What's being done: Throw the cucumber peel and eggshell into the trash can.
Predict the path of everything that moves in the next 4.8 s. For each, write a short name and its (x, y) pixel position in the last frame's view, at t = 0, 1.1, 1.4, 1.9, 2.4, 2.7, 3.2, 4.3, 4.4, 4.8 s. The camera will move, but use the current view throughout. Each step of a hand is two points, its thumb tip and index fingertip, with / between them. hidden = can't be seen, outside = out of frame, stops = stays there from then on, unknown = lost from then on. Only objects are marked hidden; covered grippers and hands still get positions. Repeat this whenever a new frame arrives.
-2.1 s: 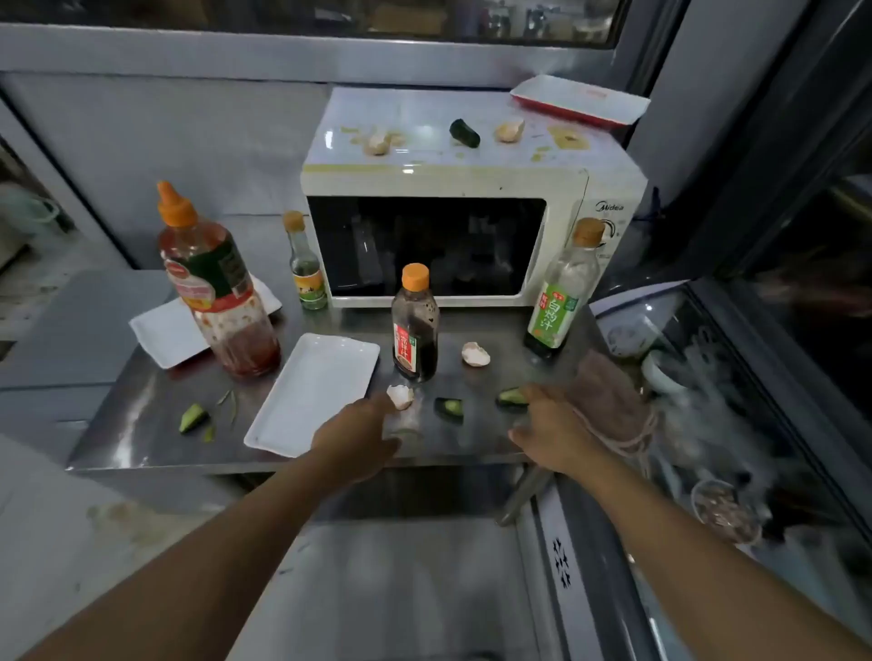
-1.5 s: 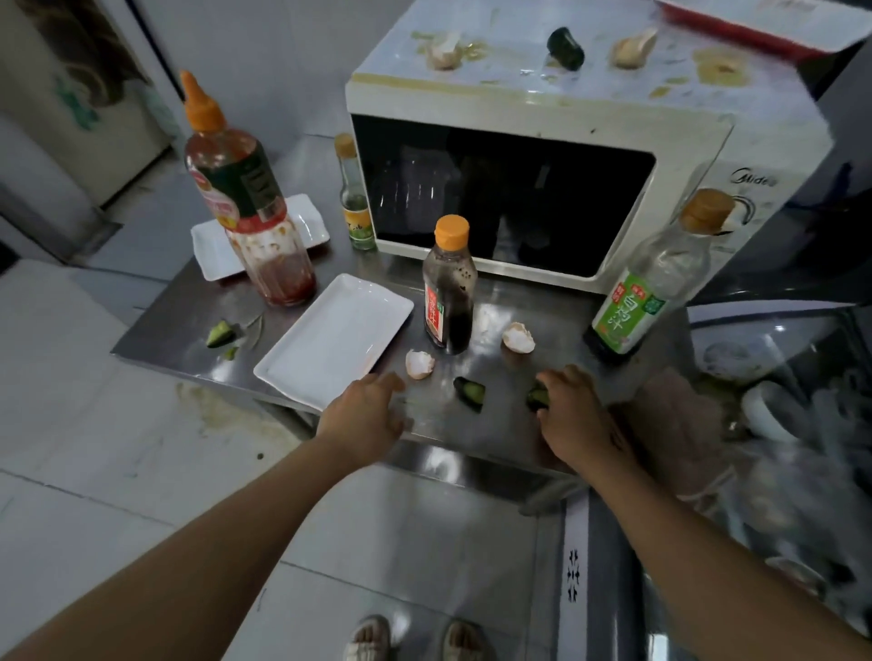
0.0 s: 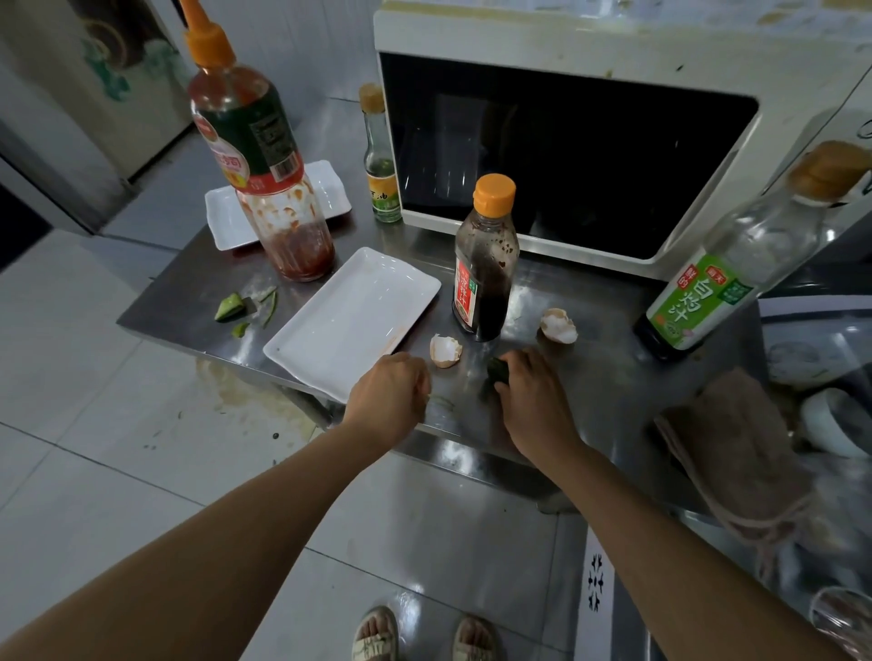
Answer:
dark green cucumber end: (497, 369) (375, 325) (292, 309) (291, 301) (304, 292) (314, 288) (321, 288) (320, 277) stops
left hand: (408, 395)/(422, 394) (228, 365)/(249, 363) (158, 341)/(171, 350) (223, 322)/(227, 329) (242, 321)/(241, 323) (251, 308)/(251, 313) (259, 317)/(267, 315) (255, 287)/(268, 293) stops
right hand: (497, 377)/(500, 362) (369, 332)/(372, 305) (278, 315)/(295, 290) (278, 308)/(293, 288) (294, 297)/(306, 273) (302, 292)/(315, 269) (311, 292)/(320, 273) (310, 283)/(318, 264) stops

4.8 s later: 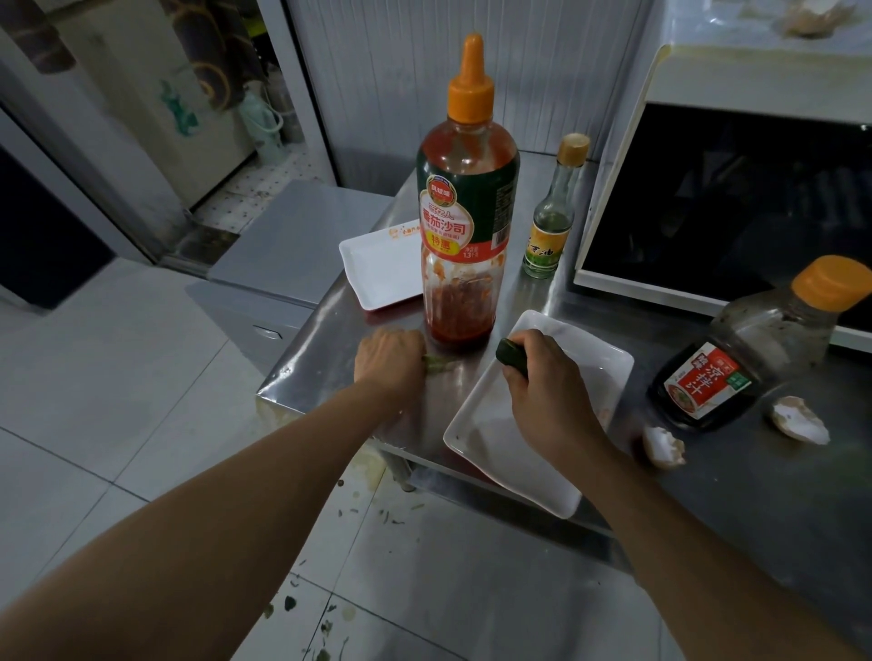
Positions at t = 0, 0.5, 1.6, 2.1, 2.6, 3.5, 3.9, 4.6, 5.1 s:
dark green cucumber end: (511, 354) (512, 359) (482, 361) (479, 359) (477, 358) (529, 334) (623, 296) outside outside
light green cucumber piece with peel scraps: hidden hidden (391, 375) (392, 374) (399, 372) (431, 336) (454, 290) (695, 106) outside
left hand: (411, 352)/(417, 358) (422, 357)/(422, 353) (375, 366)/(378, 369) (391, 368)/(382, 364) (409, 377)/(394, 355) (440, 344)/(433, 323) (459, 296)/(460, 266) (708, 110)/(714, 89) outside
right hand: (502, 359)/(506, 336) (504, 365)/(507, 342) (472, 368)/(478, 339) (468, 369)/(474, 339) (466, 367)/(472, 337) (520, 346)/(520, 316) (613, 313)/(614, 272) outside outside

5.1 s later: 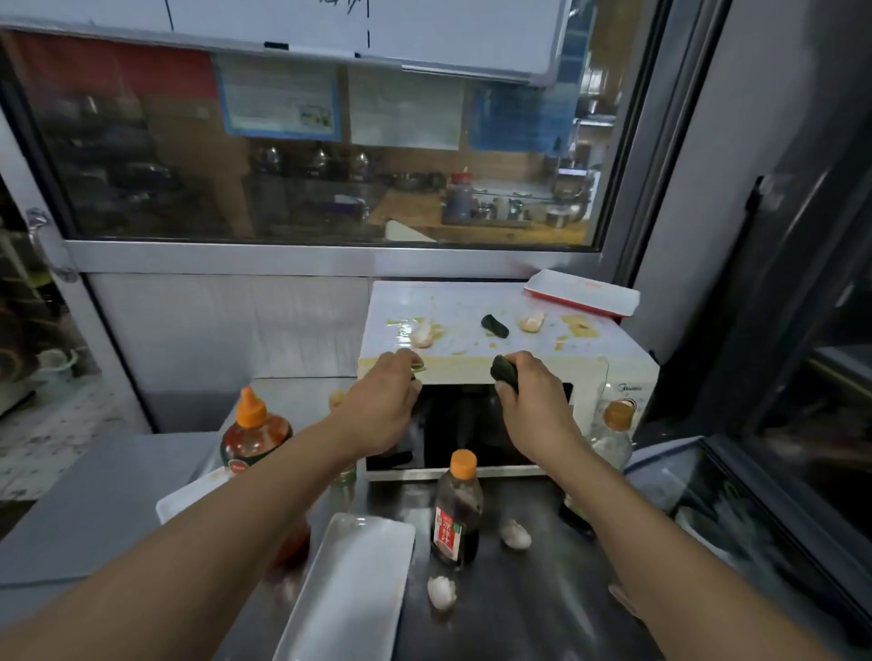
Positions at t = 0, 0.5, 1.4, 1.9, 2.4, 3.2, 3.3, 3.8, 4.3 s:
dark green cucumber end: (504, 369) (531, 330) (533, 319) (537, 321) (537, 322) (530, 316) (530, 316) (542, 326) (572, 440)
long dark cucumber peel piece: (495, 326) (495, 326) (503, 329) (507, 330) (506, 328) (485, 309) (483, 308) (483, 326) (500, 414)
left hand: (417, 372)/(419, 353) (479, 326)/(480, 317) (494, 317)/(506, 311) (498, 323)/(510, 323) (495, 322)/(508, 321) (476, 307)/(485, 306) (473, 306)/(482, 305) (474, 324)/(485, 321) (486, 410)/(505, 401)
right hand: (502, 375)/(503, 361) (529, 334)/(525, 327) (530, 321)/(528, 313) (533, 322)/(532, 316) (534, 323)/(532, 316) (530, 318)/(527, 311) (529, 319)/(527, 312) (538, 330)/(538, 319) (565, 449)/(569, 430)

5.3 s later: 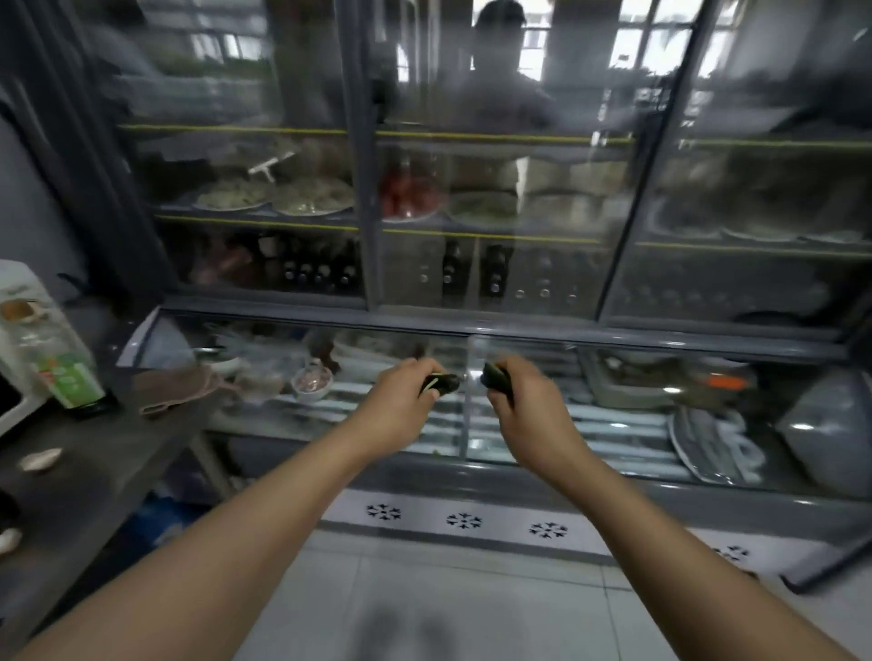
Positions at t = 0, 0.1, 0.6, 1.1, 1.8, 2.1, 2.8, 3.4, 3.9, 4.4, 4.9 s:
dark green cucumber end: (496, 377) (576, 398) outside outside outside outside outside outside outside outside outside
long dark cucumber peel piece: (443, 383) (523, 404) outside outside outside outside outside outside outside outside outside
left hand: (440, 381)/(449, 374) (522, 401)/(529, 390) outside outside outside outside outside outside outside outside outside
right hand: (491, 384)/(488, 377) (573, 404)/(568, 393) outside outside outside outside outside outside outside outside outside

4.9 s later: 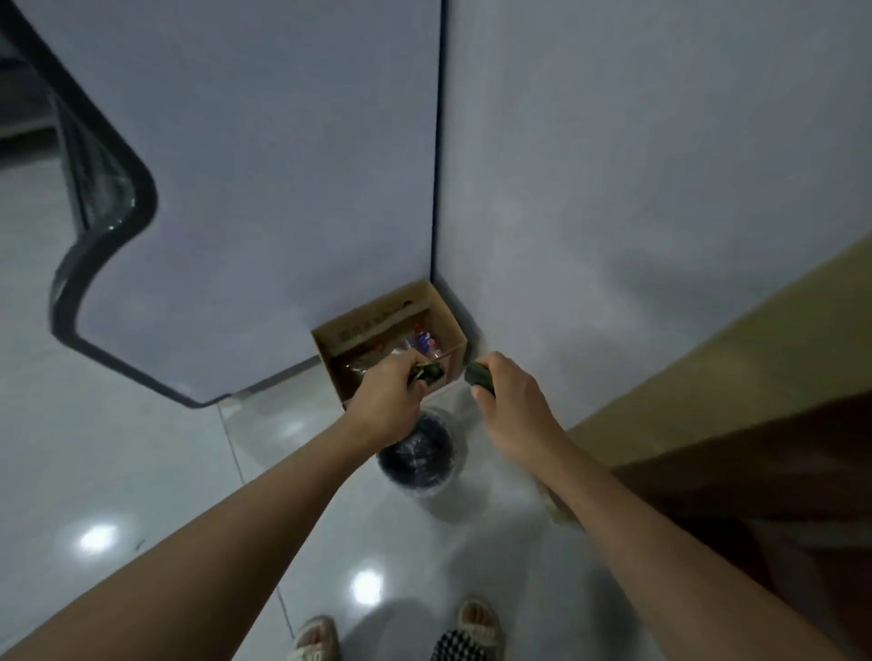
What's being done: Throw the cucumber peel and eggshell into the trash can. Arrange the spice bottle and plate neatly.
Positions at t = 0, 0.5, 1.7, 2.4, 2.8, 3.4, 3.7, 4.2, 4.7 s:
dark green cucumber end: (478, 375) (459, 401) hidden hidden hidden hidden hidden hidden hidden
long dark cucumber peel piece: (429, 371) (417, 404) hidden hidden hidden hidden hidden hidden hidden
left hand: (423, 375)/(432, 364) (414, 407)/(418, 399) (407, 455)/(402, 434) (395, 445)/(386, 416) (354, 415)/(344, 377) (138, 451)/(78, 381) outside outside outside
right hand: (475, 378)/(476, 363) (456, 403)/(455, 390) (419, 460)/(419, 435) (416, 458)/(411, 421) (392, 439)/(377, 389) (225, 467)/(161, 381) outside outside outside

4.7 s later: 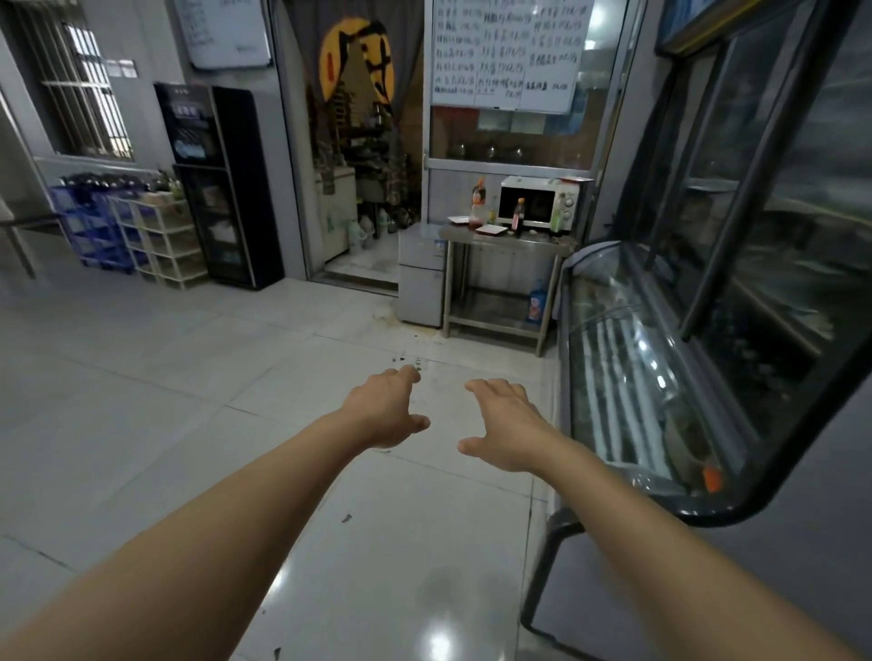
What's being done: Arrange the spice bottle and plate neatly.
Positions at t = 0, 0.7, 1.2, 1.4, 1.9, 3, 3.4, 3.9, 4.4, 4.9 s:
left hand: (428, 417)/(416, 372) (406, 281)/(401, 260) (413, 238)/(412, 224) (429, 227)/(430, 212) (455, 208)/(455, 199) (485, 198)/(485, 191) (497, 203)/(497, 197) (507, 210)/(507, 208) (519, 222)/(514, 220) (516, 234)/(510, 230)
right hand: (457, 438)/(466, 374) (423, 295)/(432, 262) (426, 244)/(438, 223) (440, 232)/(450, 213) (464, 212)/(473, 198) (496, 198)/(504, 189) (508, 200)/(515, 194) (518, 208)/(528, 202) (531, 221)/(535, 218) (531, 233)/(533, 228)

